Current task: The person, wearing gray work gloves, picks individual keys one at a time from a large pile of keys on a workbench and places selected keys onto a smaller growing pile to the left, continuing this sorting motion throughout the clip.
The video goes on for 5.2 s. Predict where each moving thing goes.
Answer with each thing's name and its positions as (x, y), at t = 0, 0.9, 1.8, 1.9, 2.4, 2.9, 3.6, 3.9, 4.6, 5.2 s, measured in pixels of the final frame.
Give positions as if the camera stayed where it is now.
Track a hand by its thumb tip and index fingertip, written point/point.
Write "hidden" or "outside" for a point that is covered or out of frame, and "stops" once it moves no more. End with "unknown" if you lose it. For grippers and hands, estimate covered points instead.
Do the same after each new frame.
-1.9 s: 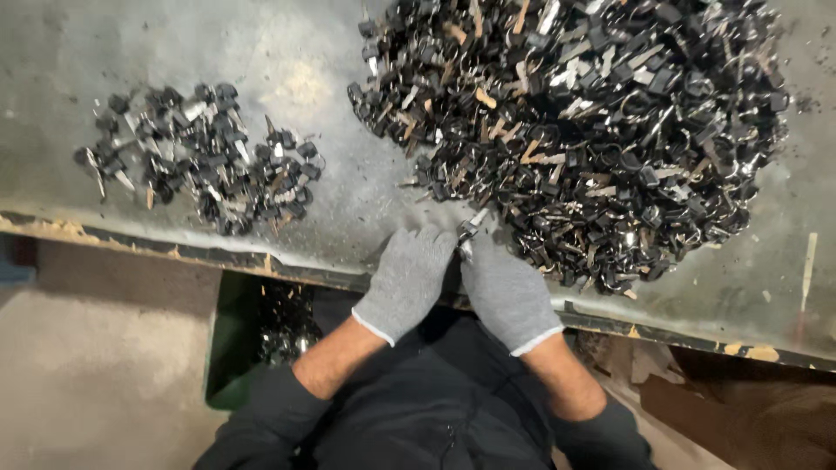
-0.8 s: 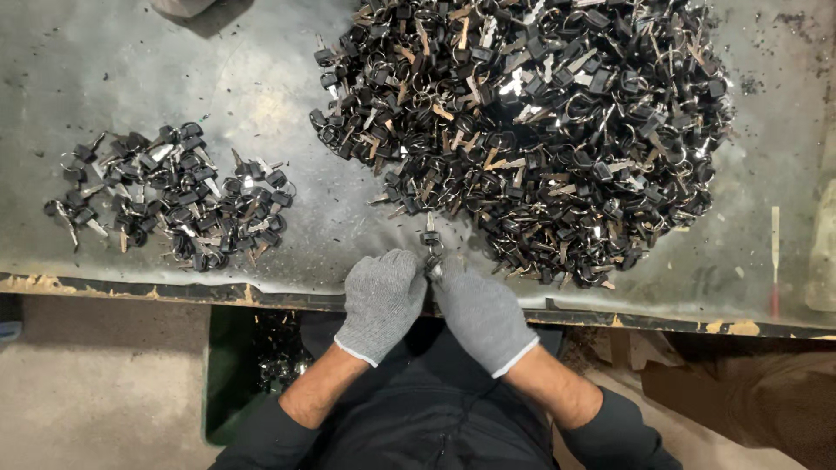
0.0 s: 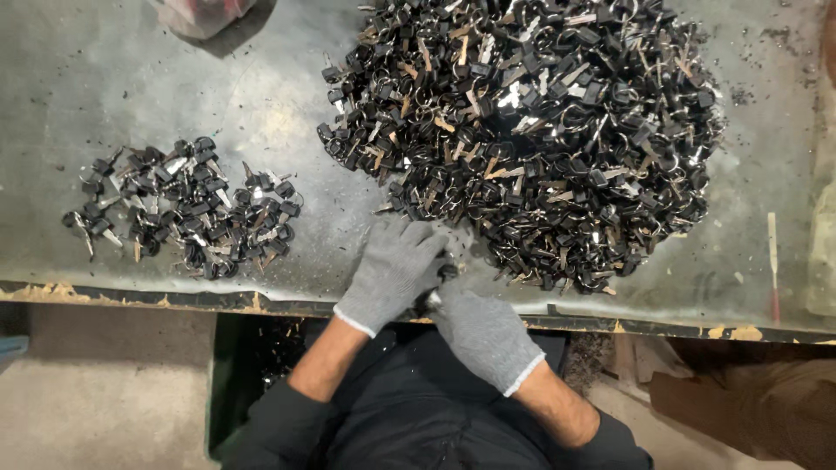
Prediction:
black-headed keys on a ring: (447, 269) (435, 250) (437, 255) (435, 258) (450, 255) (449, 249) (444, 249) (431, 261) (359, 243) hidden
small metal hand tool: (432, 300) (439, 270) (445, 274) (452, 274) (446, 269) (447, 267) (445, 269) (443, 278) (452, 275) (436, 302)
left hand: (431, 268)/(439, 246) (423, 276)/(426, 264) (430, 275)/(432, 264) (429, 278)/(429, 257) (425, 278)/(427, 265) (428, 276)/(430, 262) (421, 278)/(425, 256) (427, 284)/(424, 276) (376, 255)/(369, 258) (434, 277)/(440, 253)
right hand: (439, 317)/(451, 303) (456, 283)/(459, 276) (450, 289)/(462, 274) (450, 284)/(466, 272) (449, 288)/(464, 280) (449, 279)/(462, 272) (447, 284)/(460, 255) (453, 295)/(462, 277) (453, 290)/(460, 280) (446, 316)/(454, 305)

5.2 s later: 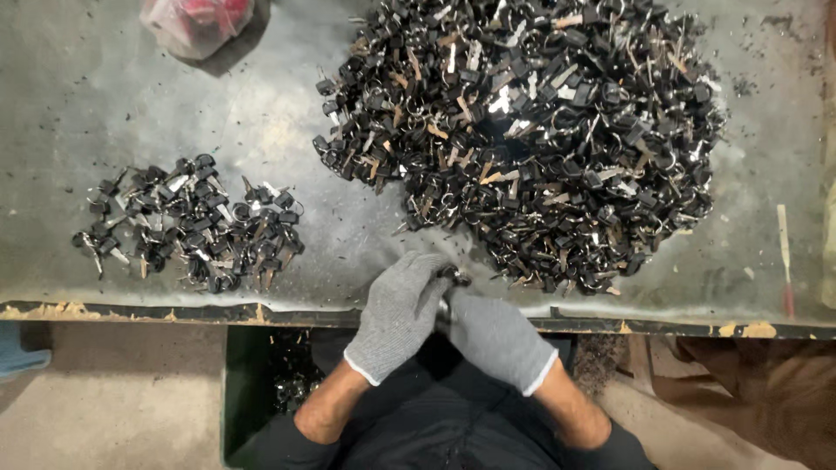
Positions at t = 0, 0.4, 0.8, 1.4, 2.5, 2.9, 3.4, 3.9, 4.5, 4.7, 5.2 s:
black-headed keys on a ring: (456, 275) (431, 249) (436, 251) (440, 250) (440, 265) (447, 261) (434, 265) (449, 270) (474, 278) (477, 277) (444, 262)
small metal hand tool: (443, 307) (450, 277) (447, 273) (448, 264) (447, 283) (452, 276) (448, 299) (444, 309) (450, 313) (448, 315) (449, 276)
left hand: (438, 283)/(442, 259) (419, 279)/(424, 252) (420, 283)/(427, 262) (417, 275)/(425, 243) (423, 283)/(418, 277) (427, 288)/(424, 285) (420, 287)/(428, 250) (437, 279)/(441, 250) (446, 275)/(466, 254) (464, 282)/(474, 265) (429, 281)/(426, 267)
right hand: (453, 320)/(461, 309) (445, 295)/(460, 282) (447, 290)/(454, 269) (442, 287)/(457, 271) (450, 295)/(466, 267) (456, 285)/(470, 270) (451, 317)/(455, 275) (447, 328)/(465, 317) (450, 330)/(467, 312) (447, 330)/(466, 320) (441, 291)/(452, 279)

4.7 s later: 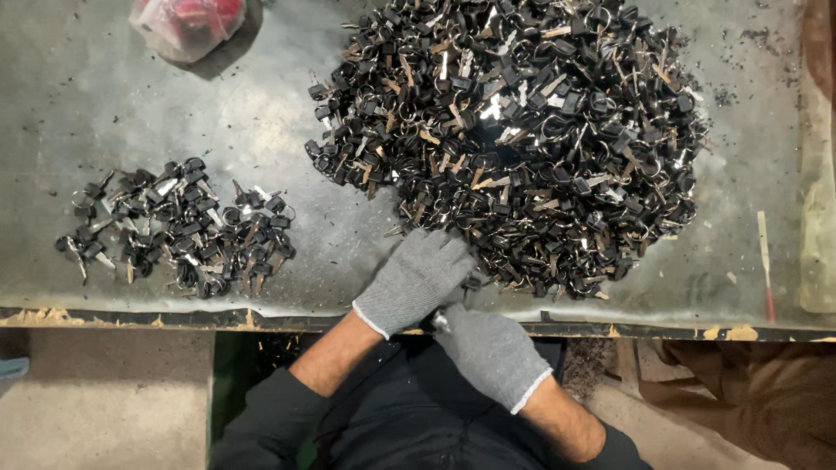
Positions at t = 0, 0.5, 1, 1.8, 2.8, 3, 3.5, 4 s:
black-headed keys on a ring: (469, 282) (436, 267) (439, 260) (442, 260) (436, 254) (437, 262) (434, 267) (301, 239)
small metal hand tool: (440, 320) (441, 281) (433, 278) (441, 281) (438, 271) (441, 284) stops
left hand: (456, 287)/(466, 270) (422, 286)/(419, 272) (420, 284)/(419, 273) (421, 287)/(422, 274) (415, 289)/(416, 257) (419, 290)/(416, 276) (421, 291)/(420, 287) (388, 247)/(376, 235)
right hand: (440, 335)/(459, 324) (434, 296)/(445, 284) (454, 292)/(457, 286) (444, 290)/(459, 276) (429, 292)/(439, 280) (446, 298)/(454, 278) (440, 294)/(445, 278) (434, 294)/(452, 260)

